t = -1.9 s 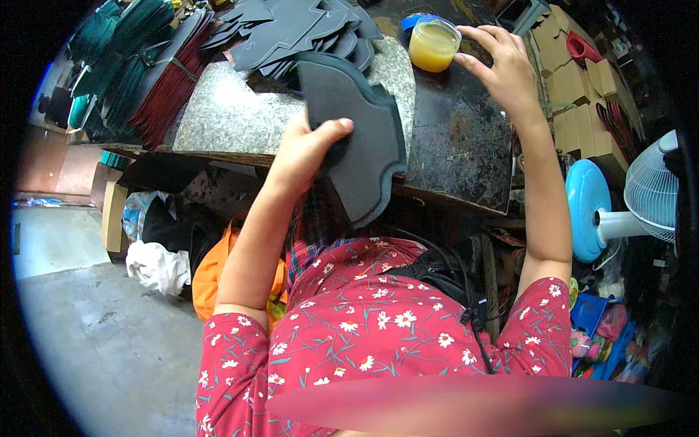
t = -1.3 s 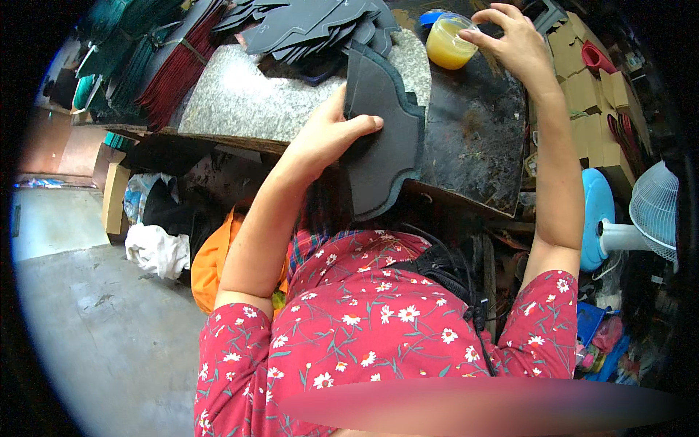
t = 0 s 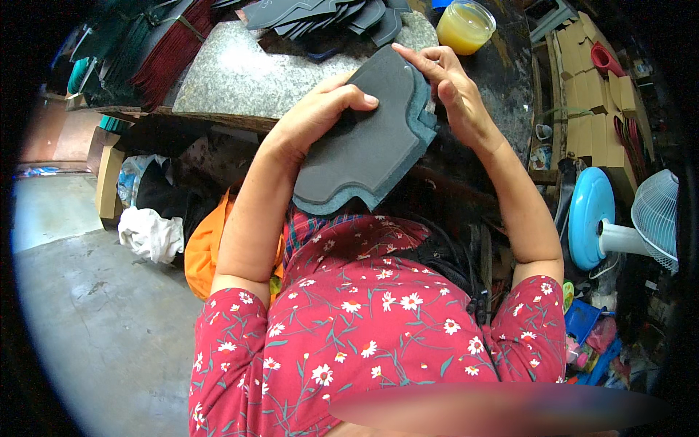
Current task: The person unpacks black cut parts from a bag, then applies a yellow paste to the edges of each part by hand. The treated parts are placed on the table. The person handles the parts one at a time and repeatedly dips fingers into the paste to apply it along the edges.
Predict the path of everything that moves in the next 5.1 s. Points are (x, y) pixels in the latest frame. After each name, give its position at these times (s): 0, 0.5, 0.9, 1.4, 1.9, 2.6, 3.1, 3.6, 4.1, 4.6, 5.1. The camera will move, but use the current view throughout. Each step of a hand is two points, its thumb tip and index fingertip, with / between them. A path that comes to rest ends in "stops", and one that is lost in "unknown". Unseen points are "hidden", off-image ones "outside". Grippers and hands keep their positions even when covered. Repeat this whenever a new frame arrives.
stack of black cut parts: (369, 133) (365, 126) (364, 129) (363, 128) (368, 123) (378, 99) (385, 78) (378, 72) (376, 67) (381, 64) (385, 61)
left hand: (371, 100)/(379, 92) (362, 85)/(368, 88) (365, 86)/(371, 89) (361, 93)/(369, 90) (360, 89)/(370, 82) (341, 61)/(352, 58) (384, 96)/(393, 90) (381, 88)/(390, 84) (370, 75)/(383, 74) (386, 82)/(391, 81) (407, 95)/(409, 97)
right hand: (446, 91)/(401, 51) (492, 135)/(421, 103) (471, 161)/(411, 116) (448, 136)/(402, 81) (477, 41)/(481, 18) (501, 66)/(490, 41) (434, 79)/(431, 33) (449, 93)/(426, 51) (444, 128)/(417, 104) (468, 131)/(439, 95) (444, 134)/(426, 105)

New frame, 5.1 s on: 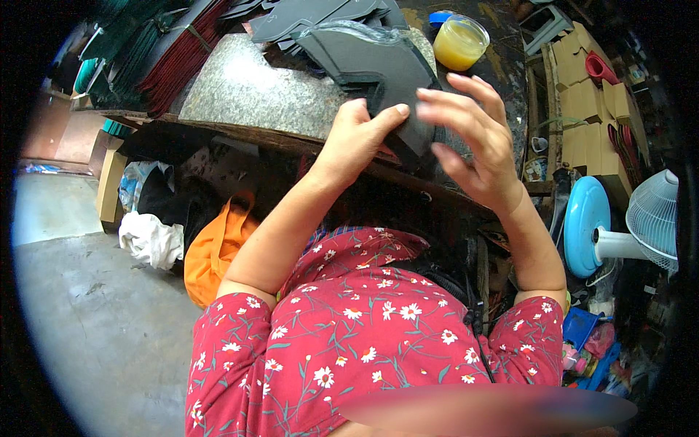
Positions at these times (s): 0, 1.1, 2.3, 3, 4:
stack of black cut parts: (384, 76) (398, 90) (411, 103) (394, 171) (375, 151)
left hand: (404, 109)/(406, 112) (386, 100)/(387, 94) (407, 114)/(400, 97) (408, 153)/(407, 124) (386, 126)/(384, 102)
right hand: (439, 147)/(422, 119) (534, 68)/(526, 40) (453, 80)/(460, 33) (459, 92)/(389, 67) (476, 153)/(416, 116)

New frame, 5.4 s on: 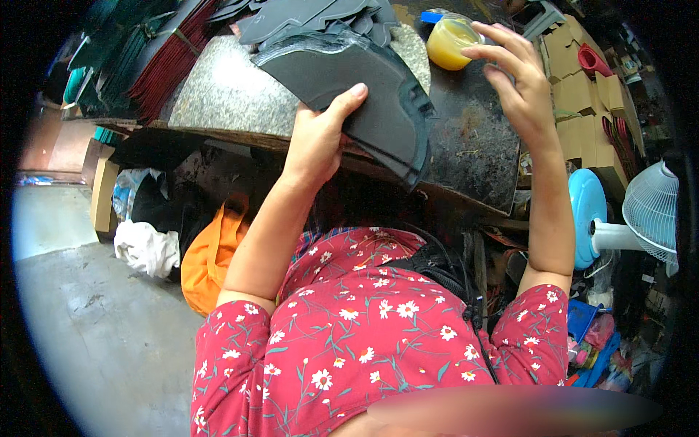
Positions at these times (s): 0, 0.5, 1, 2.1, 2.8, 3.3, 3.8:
stack of black cut parts: (360, 93) (357, 112) (343, 99) (237, 111) (210, 132) (381, 93) (384, 92)
clear jar of yellow paste: (453, 43) (453, 43) (453, 43) (440, 44) (244, 71) stops
left hand: (361, 89)/(356, 82) (354, 90)/(349, 75) (325, 72)/(329, 68) (220, 103)/(215, 92) (199, 135)/(189, 113) (391, 95)/(388, 82) (391, 94)/(387, 81)
right hand: (497, 64)/(468, 47) (437, 142)/(395, 69) (489, 152)/(389, 113) (424, 63)/(468, 7) (300, 76)/outside (409, 86)/(423, 17) (436, 26)/outside

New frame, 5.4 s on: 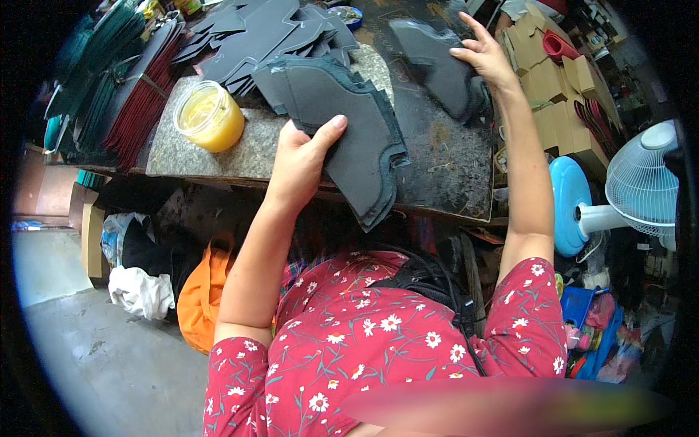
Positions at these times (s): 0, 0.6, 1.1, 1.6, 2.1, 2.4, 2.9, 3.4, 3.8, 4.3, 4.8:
stack of black cut parts: (341, 126) (360, 138) (363, 136) (348, 129) (353, 139) (370, 108) (378, 130) (386, 128) (401, 102) (350, 177) (362, 213)
left hand: (339, 119)/(344, 114) (356, 115)/(356, 111) (352, 113)/(349, 108) (347, 117)/(351, 107) (356, 121)/(354, 114) (362, 120)/(342, 104) (349, 155)/(335, 103) (387, 161)/(375, 77) (353, 155)/(275, 96) (355, 167)/(355, 151) (373, 201)/(371, 168)
right hand: (448, 52)/(455, 15) (246, 110)/(212, 84) (238, 128)/(239, 93) (385, 111)/(387, 54) (394, 114)/(402, 64) (398, 121)/(417, 40) (413, 149)/(407, 46) (411, 151)/(411, 46) (424, 121)/(426, 55) (410, 142)/(390, 92) (424, 134)/(352, 118)

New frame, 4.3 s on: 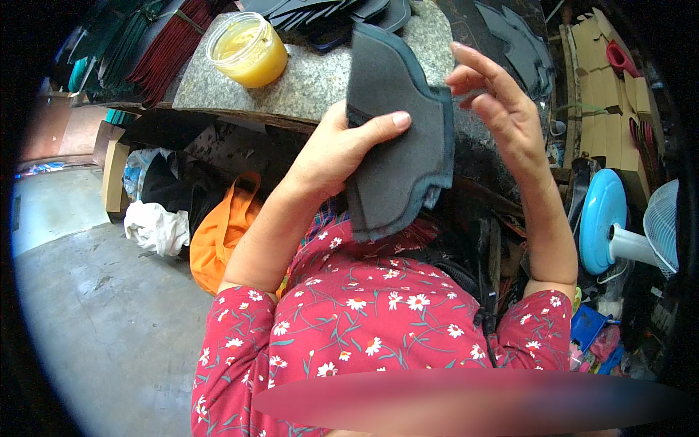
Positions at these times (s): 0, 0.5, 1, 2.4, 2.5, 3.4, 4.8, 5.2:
stack of black cut parts: (399, 131) (405, 173) (393, 151) (398, 94) (394, 87) (402, 62) (436, 101) (431, 99)
left hand: (407, 120)/(408, 105) (421, 161)/(422, 126) (403, 129)/(404, 106) (411, 98)/(416, 89) (408, 93)/(414, 87) (431, 89)/(425, 97) (417, 98)/(406, 93) (425, 96)/(411, 93)
right hand: (471, 106)/(456, 48) (491, 99)/(409, 69) (532, 116)/(423, 109) (482, 153)/(446, 73) (498, 161)/(438, 84) (439, 144)/(442, 83) (326, 14)/outside (245, 65)/(240, 24)

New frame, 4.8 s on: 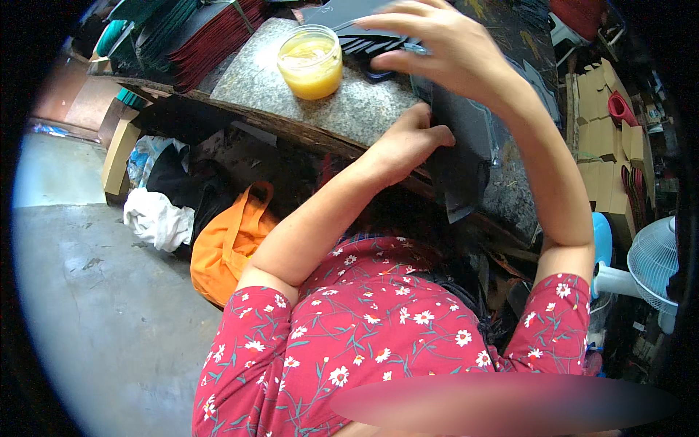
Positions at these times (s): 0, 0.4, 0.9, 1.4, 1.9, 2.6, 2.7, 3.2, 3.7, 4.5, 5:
stack of black cut parts: (461, 142) (459, 140) (463, 130) (454, 154) (440, 159) (443, 152) (447, 147) (436, 100) (428, 96) (425, 88) (437, 94)
left hand: (446, 138)/(436, 131) (455, 137)/(441, 132) (451, 139)/(451, 120) (459, 138)/(457, 110) (449, 131)/(446, 112) (447, 116)/(443, 106) (449, 114)/(446, 103) (447, 120)/(450, 111) (436, 112)/(439, 100) (433, 103)/(440, 97) (456, 137)/(456, 117)
right hand: (392, 49)/(367, 5) (310, 75)/(309, 34) (482, 78)/(488, 32) (518, 109)/(468, 76) (545, 134)/(464, 122) (548, 136)/(496, 116) (506, 147)/(500, 104) (496, 124)/(501, 86) (483, 143)/(473, 117) (467, 178)/(447, 161) (475, 103)/(497, 60)

